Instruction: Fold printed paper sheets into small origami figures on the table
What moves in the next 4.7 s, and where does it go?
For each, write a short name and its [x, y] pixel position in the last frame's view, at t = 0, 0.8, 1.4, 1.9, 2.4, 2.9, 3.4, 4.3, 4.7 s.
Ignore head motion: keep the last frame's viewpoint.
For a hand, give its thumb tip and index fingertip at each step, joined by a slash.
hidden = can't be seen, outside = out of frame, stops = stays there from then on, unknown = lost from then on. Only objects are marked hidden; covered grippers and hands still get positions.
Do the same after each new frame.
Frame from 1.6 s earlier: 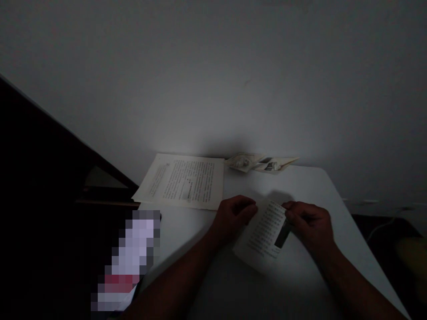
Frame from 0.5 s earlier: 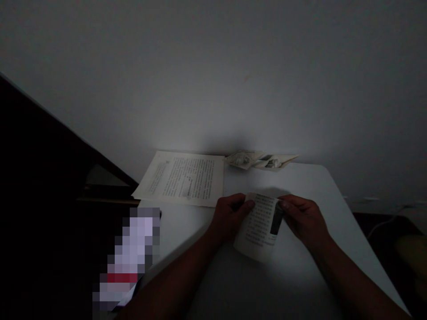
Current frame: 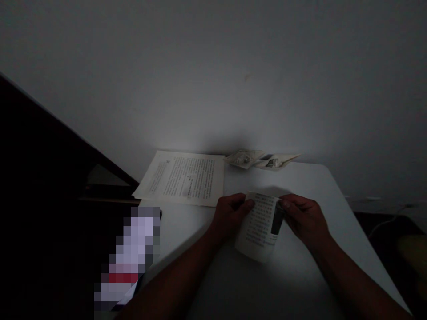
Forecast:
printed paper sheet with a photo: [260, 227] [262, 225] [262, 226] [262, 230] [261, 233] [269, 247] [283, 263] [279, 269] [272, 261]
left hand: [255, 202]/[256, 207] [255, 202]/[257, 207] [255, 203]/[257, 207] [255, 202]/[254, 205] [249, 198]/[249, 203] [258, 208]/[257, 206] [261, 222]/[261, 225] [267, 231]/[266, 231] [263, 222]/[260, 226]
right hand: [281, 204]/[274, 202] [280, 204]/[275, 204] [281, 204]/[275, 204] [281, 205]/[277, 212] [281, 207]/[276, 214] [275, 211]/[280, 223] [275, 214]/[284, 227] [270, 220]/[279, 235] [269, 221]/[279, 234]

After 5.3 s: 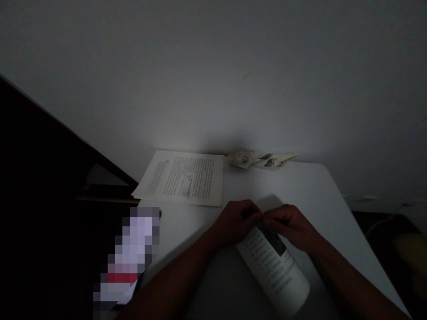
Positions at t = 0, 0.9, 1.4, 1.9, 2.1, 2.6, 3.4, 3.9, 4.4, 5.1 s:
printed paper sheet with a photo: [274, 266] [254, 216] [263, 218] [285, 231] [277, 192] [265, 182] [262, 185] [268, 184] [268, 191] [266, 188]
left hand: [261, 216]/[262, 220] [231, 183]/[231, 187] [235, 185]/[235, 190] [264, 207]/[265, 208] [249, 194]/[263, 211] [256, 200]/[255, 221] [272, 218]/[269, 230] [269, 215]/[265, 228] [270, 226]/[265, 237] [249, 199]/[240, 188]
right hand: [264, 224]/[278, 235] [280, 209]/[284, 225] [292, 199]/[283, 202] [268, 223]/[264, 219] [269, 208]/[274, 217] [266, 208]/[270, 218] [264, 214]/[272, 220] [266, 207]/[271, 218] [306, 180]/[307, 181] [280, 197]/[280, 193]

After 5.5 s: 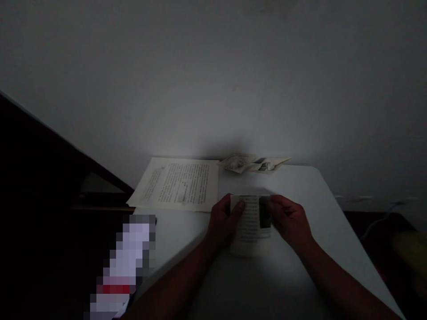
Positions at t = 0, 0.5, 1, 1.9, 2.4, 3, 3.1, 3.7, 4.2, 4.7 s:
printed paper sheet with a photo: [251, 225] [253, 236] [254, 245] [261, 246] [265, 233] [252, 229] [251, 230] [255, 229] [255, 230] [254, 226]
left hand: [245, 202]/[244, 205] [248, 207]/[245, 208] [252, 220]/[249, 223] [257, 213]/[248, 220] [250, 217]/[240, 219] [246, 222]/[242, 216] [246, 224]/[243, 215] [242, 213]/[240, 212] [241, 229]/[241, 210] [239, 241]/[240, 210]
right hand: [264, 206]/[261, 202] [265, 205]/[262, 207] [255, 220]/[253, 220] [255, 221]/[255, 224] [257, 216]/[257, 212] [256, 234]/[246, 219] [255, 241]/[245, 220] [257, 239]/[248, 222] [257, 238]/[248, 221] [251, 235]/[242, 222]

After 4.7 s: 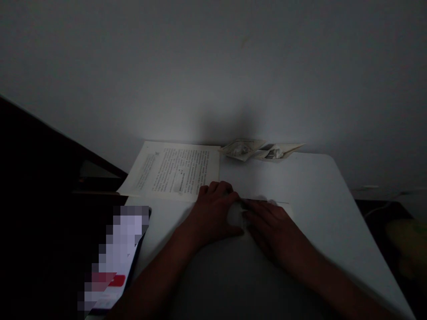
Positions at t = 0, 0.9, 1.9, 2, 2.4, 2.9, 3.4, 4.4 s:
printed paper sheet with a photo: [256, 218] [265, 213] [263, 220] [263, 220] [266, 221] [269, 221] [272, 219] [265, 202]
left hand: [240, 234]/[241, 201] [240, 224]/[248, 205] [240, 227]/[249, 205] [241, 229]/[249, 205] [242, 243]/[251, 205] [244, 241]/[257, 205] [243, 204]/[242, 204] [238, 204]/[239, 206]
right hand: [253, 228]/[243, 214] [251, 224]/[244, 210] [269, 218]/[278, 187] [272, 213]/[282, 185] [277, 190]/[263, 186] [281, 190]/[266, 195] [335, 189]/[309, 179] [260, 231]/[253, 225]

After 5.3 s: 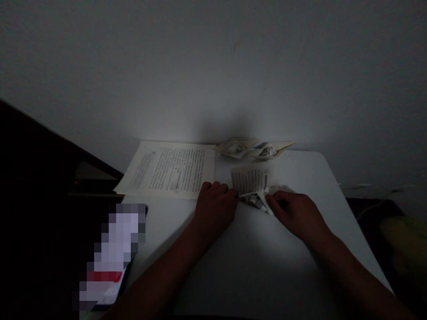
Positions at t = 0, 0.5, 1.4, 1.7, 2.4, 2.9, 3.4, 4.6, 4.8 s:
printed paper sheet with a photo: [255, 188] [253, 184] [264, 181] stops
left hand: [237, 196]/[234, 199] [239, 194]/[234, 196] [279, 233]/[265, 198] [278, 232]/[266, 199] [280, 233]/[265, 198] [279, 233]/[260, 196] [277, 234]/[259, 196] [266, 226]/[251, 194] [263, 224]/[250, 194]

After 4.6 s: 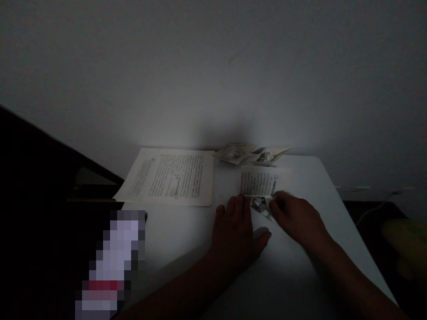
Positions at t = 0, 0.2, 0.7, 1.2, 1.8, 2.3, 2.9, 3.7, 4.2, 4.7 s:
left hand: [265, 233]/[250, 200] [262, 231]/[249, 200] [261, 231]/[249, 201] [259, 230]/[249, 201] [257, 227]/[249, 201] [256, 226]/[251, 201] [255, 225]/[250, 202] [256, 224]/[251, 205] [252, 226]/[256, 208] [251, 235]/[265, 219]

